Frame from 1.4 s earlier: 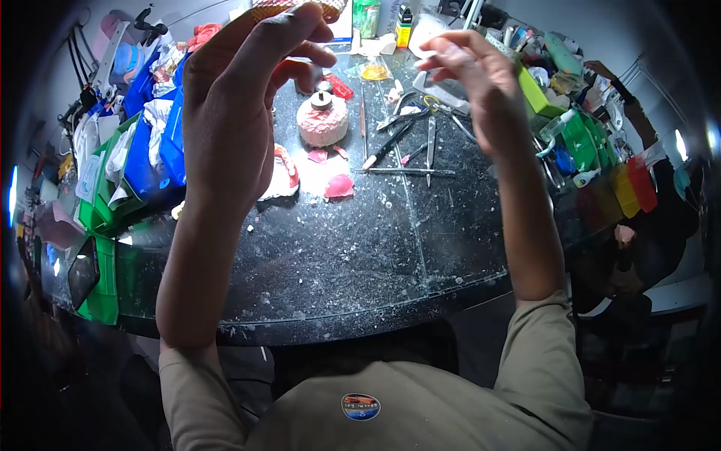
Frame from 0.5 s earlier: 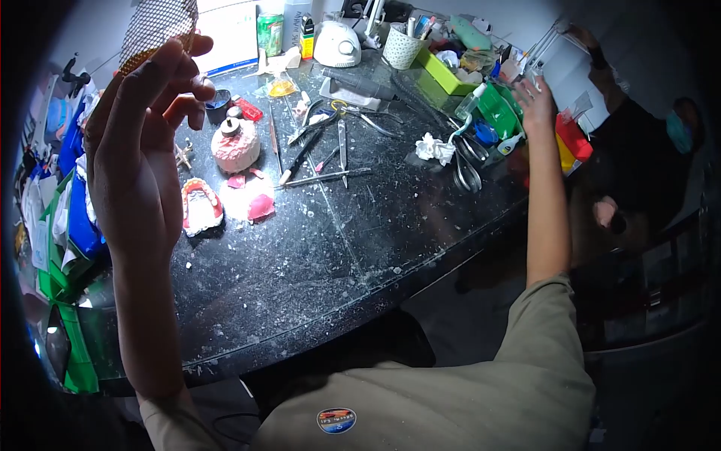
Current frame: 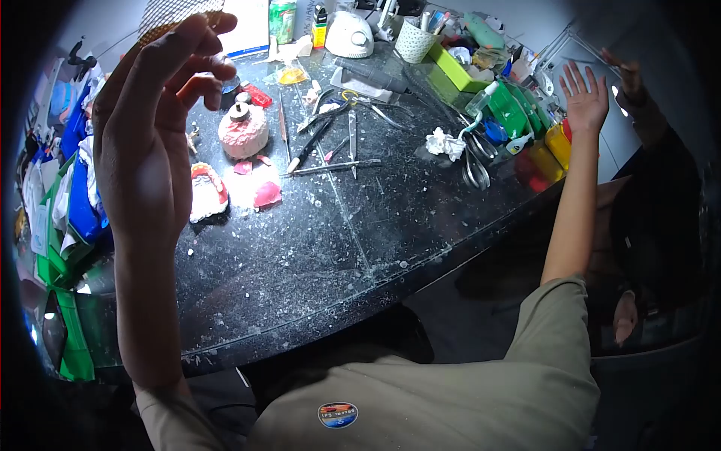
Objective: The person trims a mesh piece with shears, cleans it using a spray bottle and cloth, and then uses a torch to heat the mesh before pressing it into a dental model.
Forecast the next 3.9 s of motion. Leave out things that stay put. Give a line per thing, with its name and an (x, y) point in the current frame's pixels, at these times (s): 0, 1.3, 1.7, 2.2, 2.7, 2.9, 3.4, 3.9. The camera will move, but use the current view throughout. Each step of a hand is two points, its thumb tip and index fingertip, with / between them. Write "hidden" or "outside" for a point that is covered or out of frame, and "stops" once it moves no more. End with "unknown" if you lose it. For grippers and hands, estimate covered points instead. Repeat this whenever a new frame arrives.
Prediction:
gold metal mesh piece: (178, 14) (189, 142) (197, 172) (202, 179) (191, 174) (181, 174) (177, 205) (174, 208)
steel scissors: hidden (376, 180) (380, 177) (400, 194) (433, 187) (370, 219) (232, 201) (237, 251)
left hand: (151, 62)/(206, 45) (190, 163)/(204, 166) (199, 192)/(212, 204) (198, 199)/(202, 205) (213, 206)/(180, 221) (205, 214)/(175, 233) (173, 226)/(188, 238) (170, 232)/(178, 240)
right hand: (602, 76)/(585, 69) (374, 156)/(372, 154) (401, 200)/(408, 194) (432, 221)/(425, 205) (426, 217)/(427, 197) (357, 295)/(354, 221) (272, 239)/(242, 246) (260, 326)/(240, 280)

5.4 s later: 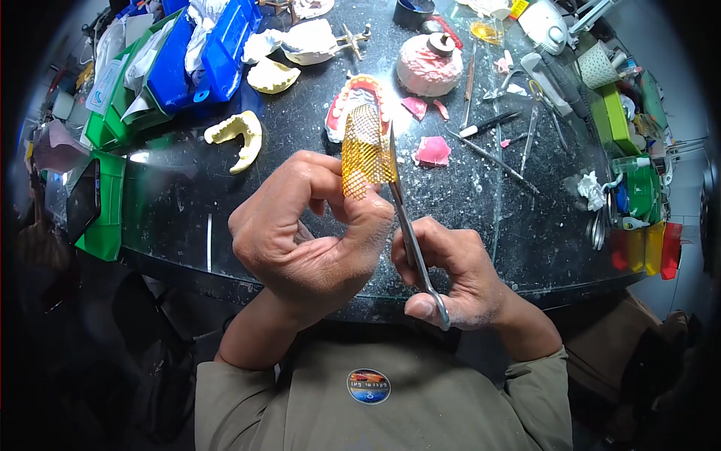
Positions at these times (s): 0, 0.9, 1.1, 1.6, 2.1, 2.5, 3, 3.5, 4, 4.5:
gold metal mesh piece: (367, 150) (356, 149) (354, 146) (353, 142) (354, 141) (376, 169) (374, 169) (369, 168) (362, 163) (368, 167)
left hand: (347, 179)/(345, 199) (338, 181)/(339, 195) (334, 180)/(336, 194) (345, 180)/(339, 190) (351, 177)/(342, 189) (364, 194)/(364, 199) (381, 201)/(361, 203) (354, 191)/(359, 192) (345, 187)/(353, 197) (358, 187)/(336, 222)
right hand: (395, 315)/(394, 252) (394, 294)/(402, 265) (395, 292)/(402, 266) (397, 296)/(405, 274) (397, 299)/(406, 277) (394, 307)/(402, 262) (387, 303)/(399, 259) (390, 297)/(402, 265) (393, 295)/(404, 270) (394, 297)/(409, 269)

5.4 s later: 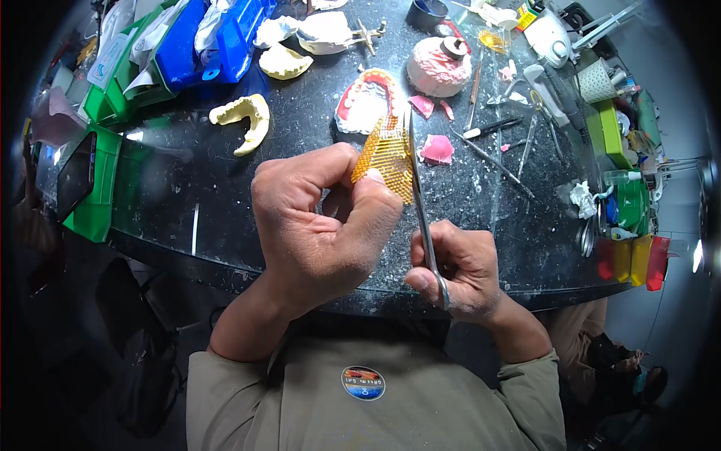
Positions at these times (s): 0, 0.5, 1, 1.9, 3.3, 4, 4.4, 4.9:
gold metal mesh piece: (385, 158) (380, 159) (396, 167) (415, 195) (428, 216) (421, 209) (425, 204) (426, 202)
steel scissors: (420, 206) (422, 205) (433, 209) (448, 230) (456, 239) (452, 237) stops
left hand: (375, 177)/(349, 210) (369, 167)/(359, 205) (379, 177)/(370, 217) (397, 187)/(401, 223) (408, 204)/(384, 243) (397, 198)/(366, 229) (405, 177)/(384, 209) (409, 167)/(390, 202)
right hand: (399, 284)/(412, 258) (408, 288)/(422, 263) (414, 289)/(426, 260) (436, 308)/(450, 286) (440, 316)/(452, 289) (436, 314)/(449, 291) (441, 319)/(451, 290) (440, 314)/(454, 288)

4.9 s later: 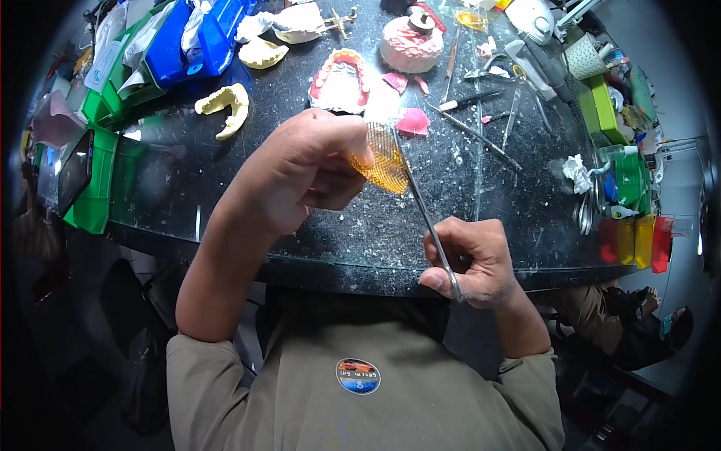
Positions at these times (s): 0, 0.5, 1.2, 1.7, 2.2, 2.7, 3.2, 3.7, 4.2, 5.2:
gold metal mesh piece: (382, 158) (399, 144) (386, 165) (397, 172) (394, 166) (395, 167) (409, 179) (403, 173) (403, 168) (410, 166)
steel scissors: (421, 205) (430, 207) (415, 227) (425, 234) (423, 230) (421, 228) (427, 232) (423, 226) (423, 220) (424, 210)
left hand: (361, 125)/(345, 159) (382, 189)/(339, 105) (407, 215)/(356, 141) (420, 220)/(370, 145) (404, 215)/(364, 146) (400, 211)/(366, 143) (415, 221)/(389, 150) (411, 215)/(387, 144) (412, 210)/(388, 134) (411, 206)/(393, 135)
right hand: (416, 284)/(432, 258) (411, 279)/(423, 257) (395, 304)/(406, 271) (402, 320)/(412, 271) (398, 311)/(410, 266) (401, 304)/(412, 271) (411, 310)/(420, 273) (411, 305)/(418, 271) (406, 293)/(418, 272) (405, 278)/(418, 262)

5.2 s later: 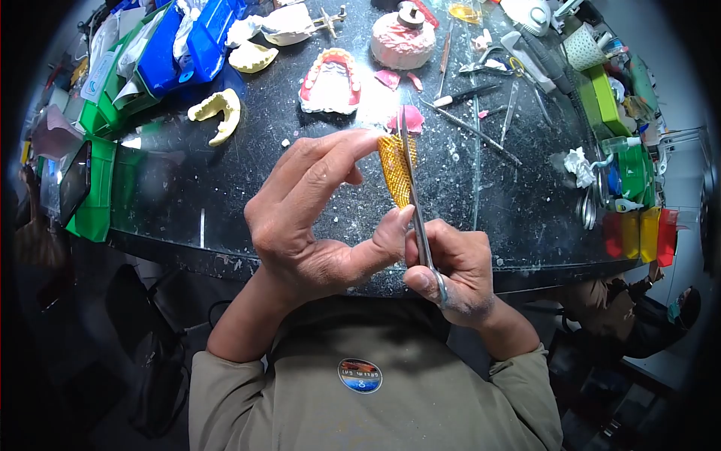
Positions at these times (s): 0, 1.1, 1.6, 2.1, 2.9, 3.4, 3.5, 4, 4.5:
gold metal mesh piece: (397, 167) (412, 176) (336, 100) (372, 107) (410, 122) (427, 117) (421, 120) (418, 109) (413, 111)
steel scissors: (417, 211) (423, 202) (510, 140) (532, 120) stops
dental model with pink wax gums and teeth: (331, 82) (331, 82) (331, 82) (331, 82) (331, 82) (331, 82) (336, 79) (420, 86) (422, 91)
left hand: (400, 208)/(377, 135) (413, 213)/(398, 144) (277, 78)/(364, 100) (326, 69)/(397, 116) (334, 67)/(366, 82) (317, 119)/(328, 43) (316, 121)/(327, 51) (418, 155)/(378, 68) (413, 147)/(388, 73)
right hand: (398, 281)/(412, 263) (409, 268)/(416, 257) (510, 175)/(542, 177) (471, 117)/(467, 96) (452, 131)/(461, 122) (454, 127)/(466, 126) (450, 126)/(460, 127) (448, 128)/(461, 129) (442, 127)/(458, 128)

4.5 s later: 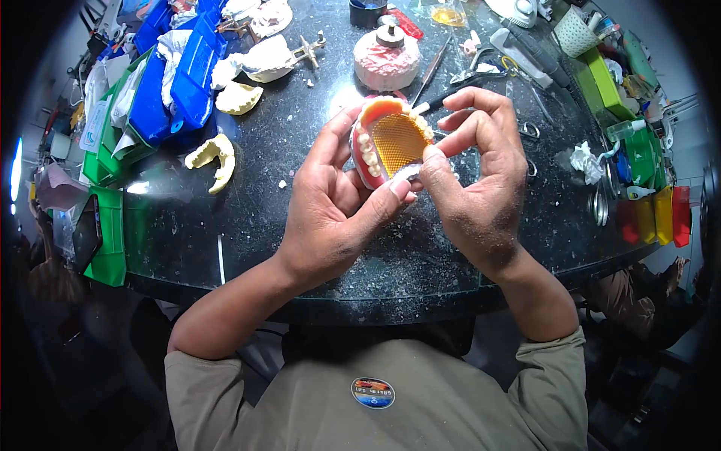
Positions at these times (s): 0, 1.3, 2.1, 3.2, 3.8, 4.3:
gold metal mesh piece: (399, 143) (407, 146) (399, 151) (392, 161) (378, 145) (358, 141)
dental model with pink wax gums and teeth: (390, 143) (411, 142) (406, 144) (400, 146) (380, 141) (353, 143)
left hand: (401, 185)/(369, 104) (406, 205)/(365, 99) (406, 205)/(364, 99) (399, 212)/(362, 103) (383, 172)/(348, 100) (361, 147)/(342, 106)
right hand: (431, 156)/(449, 155) (445, 172)/(461, 171) (440, 182)/(454, 179) (429, 196)/(447, 186) (423, 170)/(429, 159) (398, 165)/(413, 153)

